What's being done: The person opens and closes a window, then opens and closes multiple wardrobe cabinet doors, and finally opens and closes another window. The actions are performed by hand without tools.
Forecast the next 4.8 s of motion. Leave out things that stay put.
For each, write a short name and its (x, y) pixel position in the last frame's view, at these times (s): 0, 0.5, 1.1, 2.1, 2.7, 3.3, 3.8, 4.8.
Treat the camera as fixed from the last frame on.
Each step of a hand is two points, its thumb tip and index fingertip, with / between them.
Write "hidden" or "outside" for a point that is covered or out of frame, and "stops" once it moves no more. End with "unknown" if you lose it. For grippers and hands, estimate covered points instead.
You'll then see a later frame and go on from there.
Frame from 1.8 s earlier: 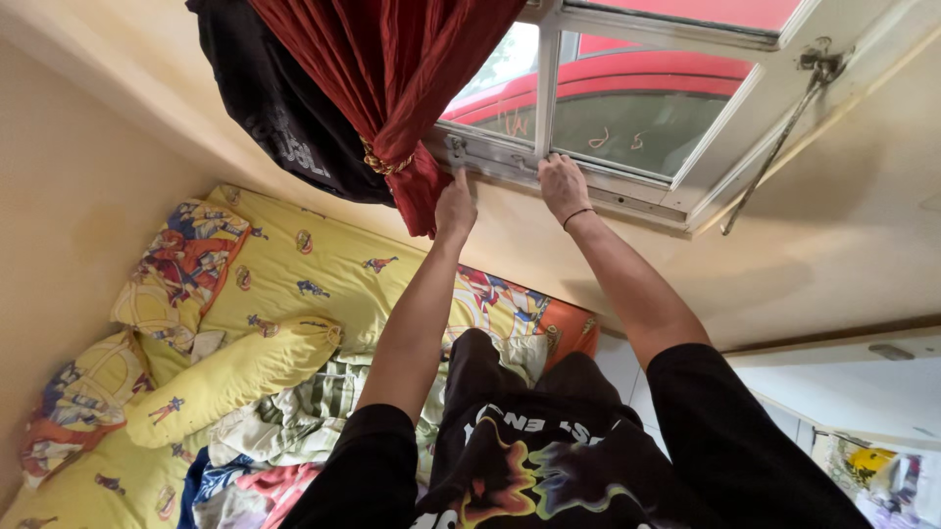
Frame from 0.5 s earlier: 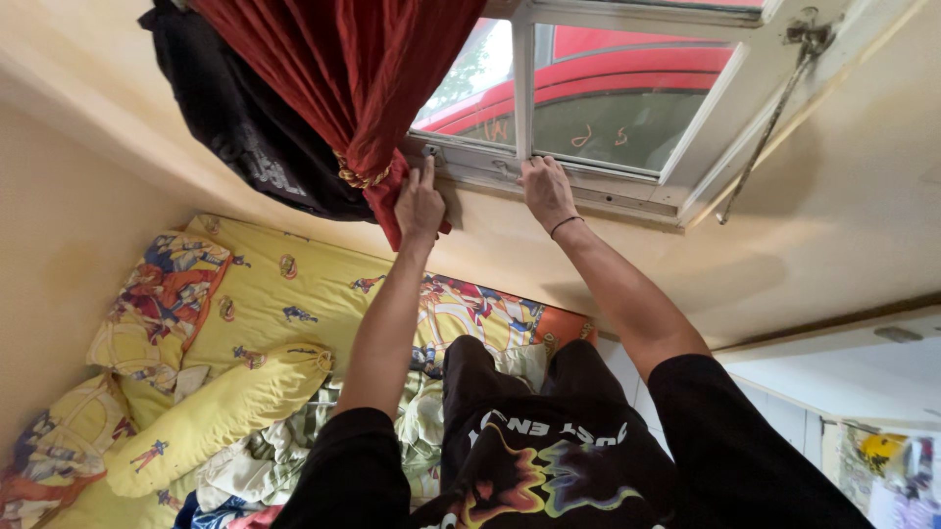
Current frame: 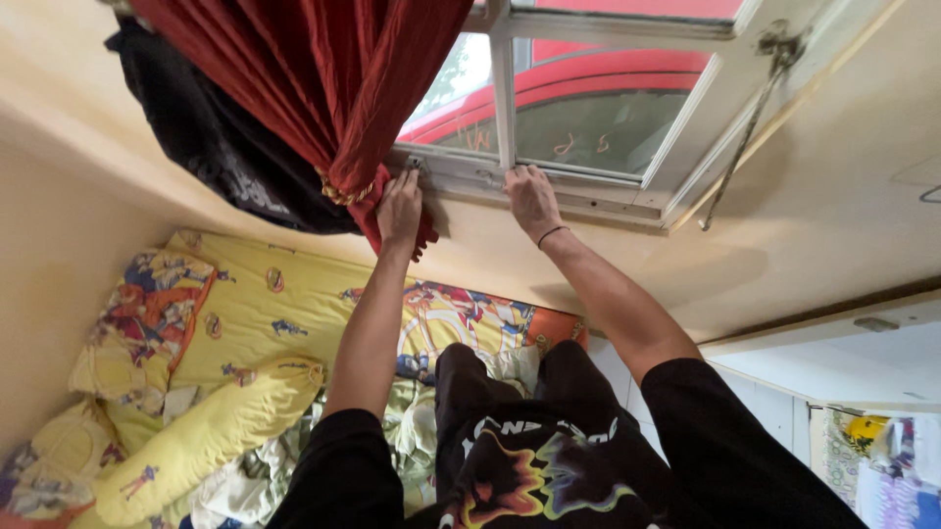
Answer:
cream wardrobe door: (838, 360) (838, 360) (838, 360) (838, 360) outside outside outside hidden
left hand: (416, 186)/(416, 170) (462, 230)/(446, 204) (594, 304)/(592, 298) outside outside outside outside outside
right hand: (506, 187)/(510, 184) (523, 224)/(519, 199) (626, 313)/(631, 306) outside outside outside outside outside

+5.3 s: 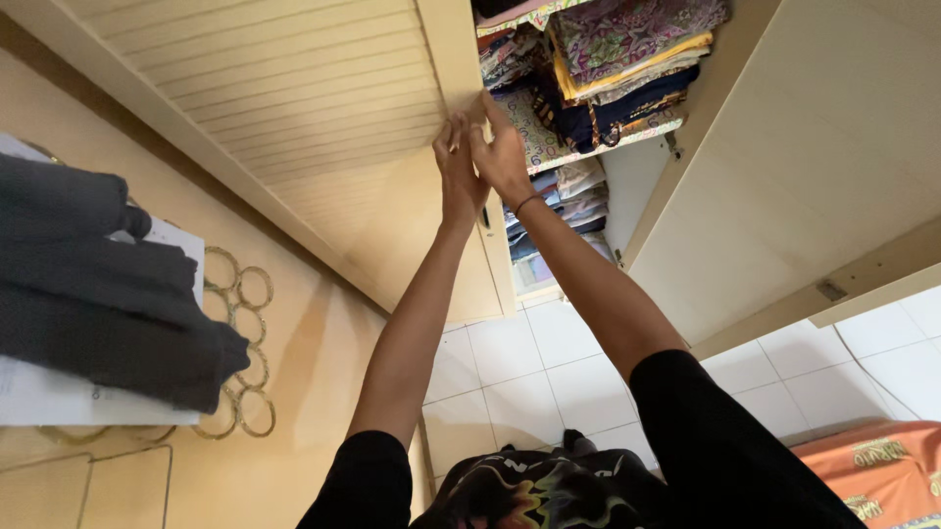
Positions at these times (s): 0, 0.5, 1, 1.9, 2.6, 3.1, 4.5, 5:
cream wardrobe door: (331, 125) (335, 107) (661, 74) stops
cream wardrobe door: (809, 169) (809, 169) (809, 169) (852, 190) (678, 131) (597, 121) (619, 73) (619, 73)
left hand: (492, 156)/(457, 114) (487, 129)/(460, 90) (580, 175)/(575, 177) (734, 221)/(730, 201) (652, 186)/(636, 160) (504, 94)/(493, 92) (778, 241)/(761, 239) outside
right hand: (475, 127)/(488, 90) (471, 115)/(474, 79) (787, 194)/(785, 198) outside (622, 234)/(637, 226) (594, 252)/(600, 252) outside outside

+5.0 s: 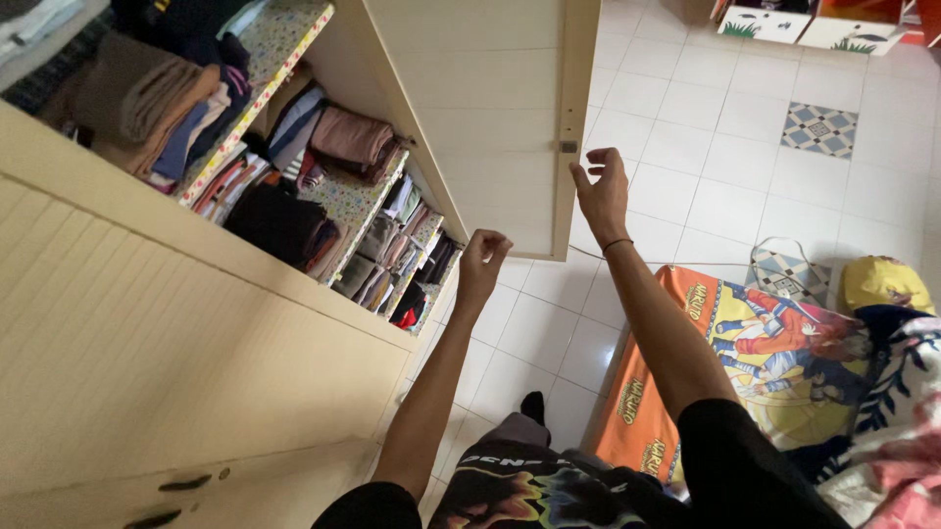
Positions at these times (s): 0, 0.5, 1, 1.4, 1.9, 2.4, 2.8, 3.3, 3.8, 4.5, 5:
cream wardrobe door: (493, 103) (493, 103) (503, 80) (463, 90) (358, 141) (319, 151) (309, 142) (306, 139) (306, 224) hidden hidden
left hand: (508, 241)/(503, 241) (549, 157)/(546, 160) (534, 139)/(528, 138) (521, 125)/(491, 101) (336, 192)/(316, 185) (246, 207)/(206, 197) (244, 224)/(216, 219) (234, 318)/(238, 320) (274, 513)/(271, 513) outside outside
right hand: (571, 167)/(591, 160) (593, 61)/(616, 35) (597, 50)/(598, 47) (521, 165)/(531, 158) (376, 246)/(381, 230) (298, 248)/(282, 230) (286, 268)/(254, 242) (298, 299)/(277, 266) (327, 447)/(344, 435) outside outside

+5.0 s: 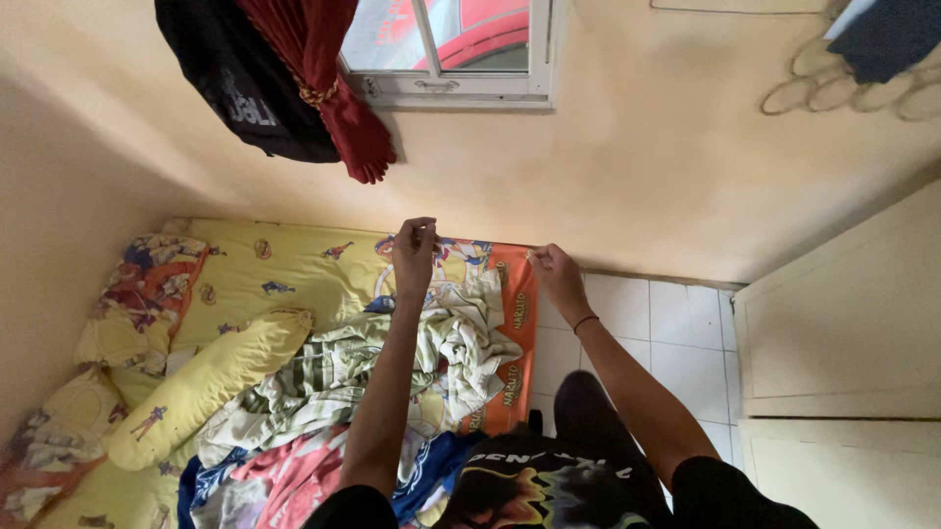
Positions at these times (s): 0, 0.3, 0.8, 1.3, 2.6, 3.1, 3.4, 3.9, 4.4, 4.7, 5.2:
red curtain: (316, 59) (316, 59) (316, 59) outside outside outside outside outside outside outside (356, 3)
braided gold curtain tieback cord: (318, 94) (318, 94) (318, 94) (310, 94) outside (404, 141) hidden hidden hidden hidden hidden
left hand: (431, 225)/(434, 222) (387, 202)/(388, 200) (309, 88)/(312, 88) (249, 29)/(254, 30) outside (335, 91)/(341, 82) (341, 63)/(347, 59) (345, 38)/(349, 36) (286, 35)/(289, 46) (250, 68)/(252, 84) (169, 141)/(174, 149)
right hand: (533, 258)/(538, 260) (482, 224)/(487, 220) (381, 141)/(382, 139) (314, 97)/(311, 89) outside (400, 110)/(398, 101) (421, 95)/(421, 82) (435, 42)/(440, 42) (359, 39)/(356, 48) (294, 61)/(300, 64) (199, 133)/(205, 136)

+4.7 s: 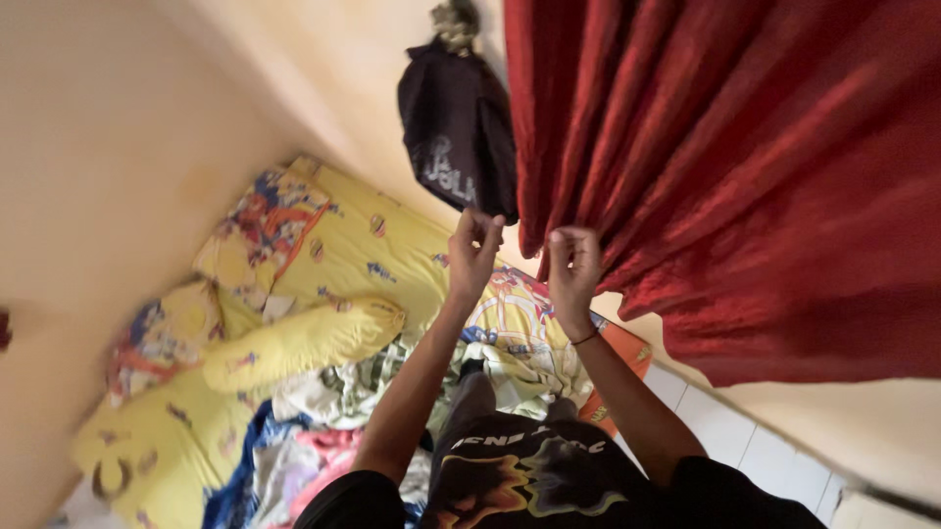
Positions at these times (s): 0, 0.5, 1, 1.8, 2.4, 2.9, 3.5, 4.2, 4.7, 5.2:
red curtain: (720, 176) (665, 198) (665, 198) hidden hidden hidden hidden hidden hidden hidden
left hand: (499, 217)/(491, 230) (384, 267)/(384, 270) (193, 369)/(211, 381) outside/(16, 499) outside outside outside outside outside outside
right hand: (555, 235)/(558, 235) (415, 260)/(418, 261) (237, 333)/(244, 337) (20, 413)/(33, 413) outside outside outside outside outside outside

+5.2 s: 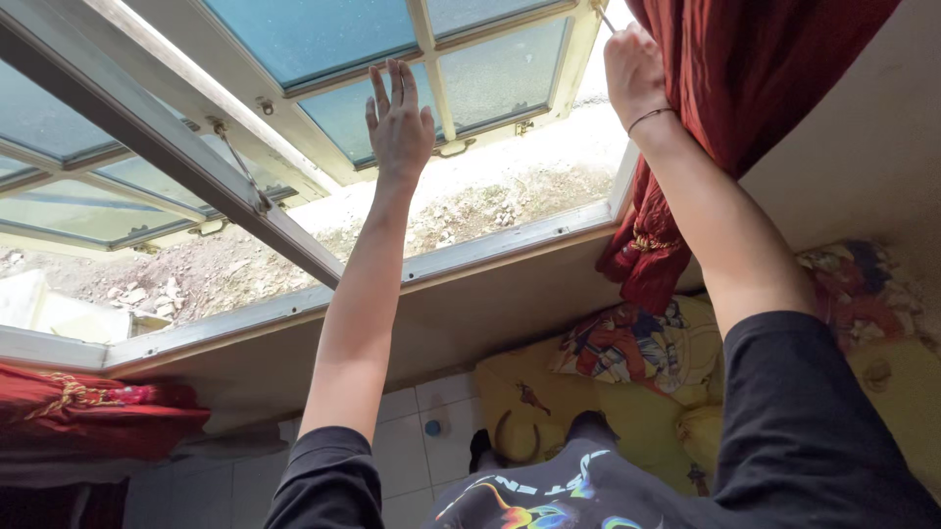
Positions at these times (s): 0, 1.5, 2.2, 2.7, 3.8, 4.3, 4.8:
white window sash with blue panes: (426, 59) (438, 129) (437, 131) (437, 130) (390, 115) (396, 86) (394, 68)
metal window stay hook: (607, 22) (608, 152) (608, 152) (608, 152) (608, 152) (608, 152) hidden
left hand: (424, 110)/(400, 63) (408, 180)/(412, 130) (406, 205)/(399, 160) (411, 224)/(395, 188) (378, 205)/(337, 169) (390, 180)/(346, 146) (372, 157)/(327, 119)
right hand: (624, 46)/(626, 46) (565, 201)/(565, 194) (555, 196)/(561, 189) (554, 196)/(563, 190) (323, 157)/(310, 143) (308, 140)/(264, 118) (630, 155)/(638, 157)

